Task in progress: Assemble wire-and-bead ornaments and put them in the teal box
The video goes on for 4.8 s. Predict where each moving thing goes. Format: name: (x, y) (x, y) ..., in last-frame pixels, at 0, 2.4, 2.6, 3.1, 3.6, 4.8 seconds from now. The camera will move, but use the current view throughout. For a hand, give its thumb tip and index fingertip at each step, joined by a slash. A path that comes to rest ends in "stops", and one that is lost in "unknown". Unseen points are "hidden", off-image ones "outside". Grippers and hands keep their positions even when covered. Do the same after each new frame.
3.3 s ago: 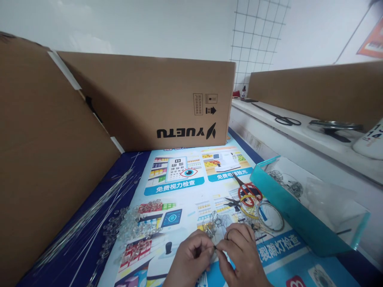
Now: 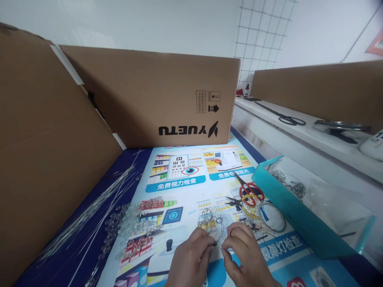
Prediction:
silver wire ornament: (212, 225) (213, 228) (212, 226) (213, 225) (218, 230) (211, 224)
left hand: (208, 245)/(217, 247) (216, 251)/(217, 249) (222, 251)/(218, 242) (215, 252)/(216, 239) (204, 248)/(207, 244) (212, 240)/(207, 241)
right hand: (230, 247)/(226, 253) (226, 262)/(221, 267) (223, 257)/(222, 264) (221, 259)/(213, 262) (221, 252)/(214, 254) (219, 258)/(214, 258)

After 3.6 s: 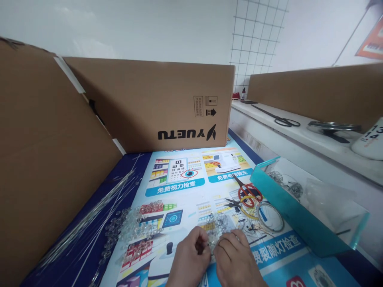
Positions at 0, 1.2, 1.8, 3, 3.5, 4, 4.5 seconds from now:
silver wire ornament: (217, 231) (209, 225) (204, 225) (207, 223) (211, 224) (214, 225) (215, 229)
left hand: (204, 250)/(206, 245) (211, 241)/(206, 242) (212, 240)/(208, 238) (205, 252)/(205, 253) (207, 247)/(213, 249) (211, 246)/(218, 242) (213, 247)/(219, 246)
right hand: (219, 252)/(213, 255) (217, 257)/(212, 258) (213, 257)/(208, 260) (215, 255)/(210, 260) (220, 254)/(212, 252) (224, 251)/(217, 245) (228, 246)/(221, 242)

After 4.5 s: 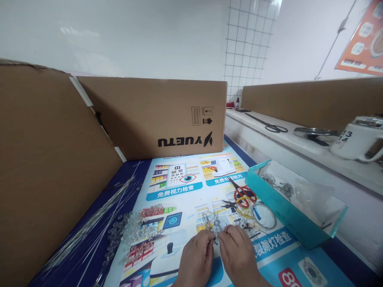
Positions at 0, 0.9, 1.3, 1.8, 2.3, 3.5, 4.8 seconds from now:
left hand: (210, 242)/(215, 241) (209, 246)/(215, 244) (210, 248)/(215, 246) (209, 247)/(214, 244) (210, 244)/(213, 248) (210, 244)/(206, 251) (210, 246)/(215, 237)
right hand: (223, 239)/(217, 236) (223, 239)/(220, 245) (224, 243)/(217, 246) (221, 242)/(217, 247) (221, 244)/(219, 249) (220, 245)/(214, 245) (224, 245)/(218, 250)

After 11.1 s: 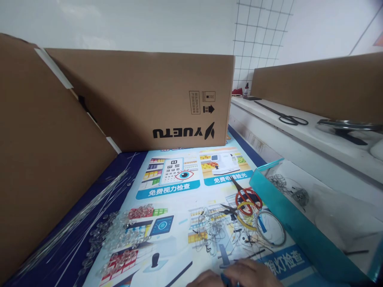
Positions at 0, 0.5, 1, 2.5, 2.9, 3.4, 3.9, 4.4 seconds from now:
silver wire ornament: (209, 234) (209, 234) (209, 234) (205, 221) (203, 219) (195, 227) (197, 230) (200, 233)

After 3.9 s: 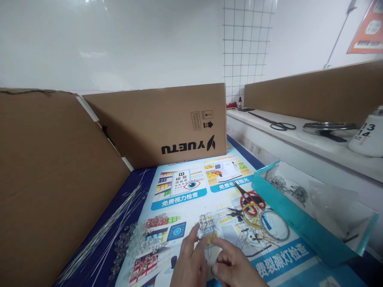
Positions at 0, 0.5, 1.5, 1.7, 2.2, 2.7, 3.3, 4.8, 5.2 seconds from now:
silver wire ornament: (208, 229) (210, 231) (208, 231) (207, 232) (211, 236) (210, 238) (209, 238) (207, 234) (209, 233)
left hand: (197, 254)/(208, 236) (201, 257)/(212, 242) (202, 250)/(205, 245) (201, 247)/(204, 243) (204, 259)/(209, 250) (203, 255)/(209, 257) (203, 256)/(210, 243) (204, 251)/(205, 253) (200, 248)/(204, 247)
right hand: (213, 268)/(208, 242) (221, 263)/(214, 250) (220, 260)/(215, 254) (219, 261)/(214, 256) (218, 263)/(211, 259) (216, 263)/(212, 260) (217, 266)/(211, 262) (227, 249)/(227, 247) (225, 252)/(223, 252)

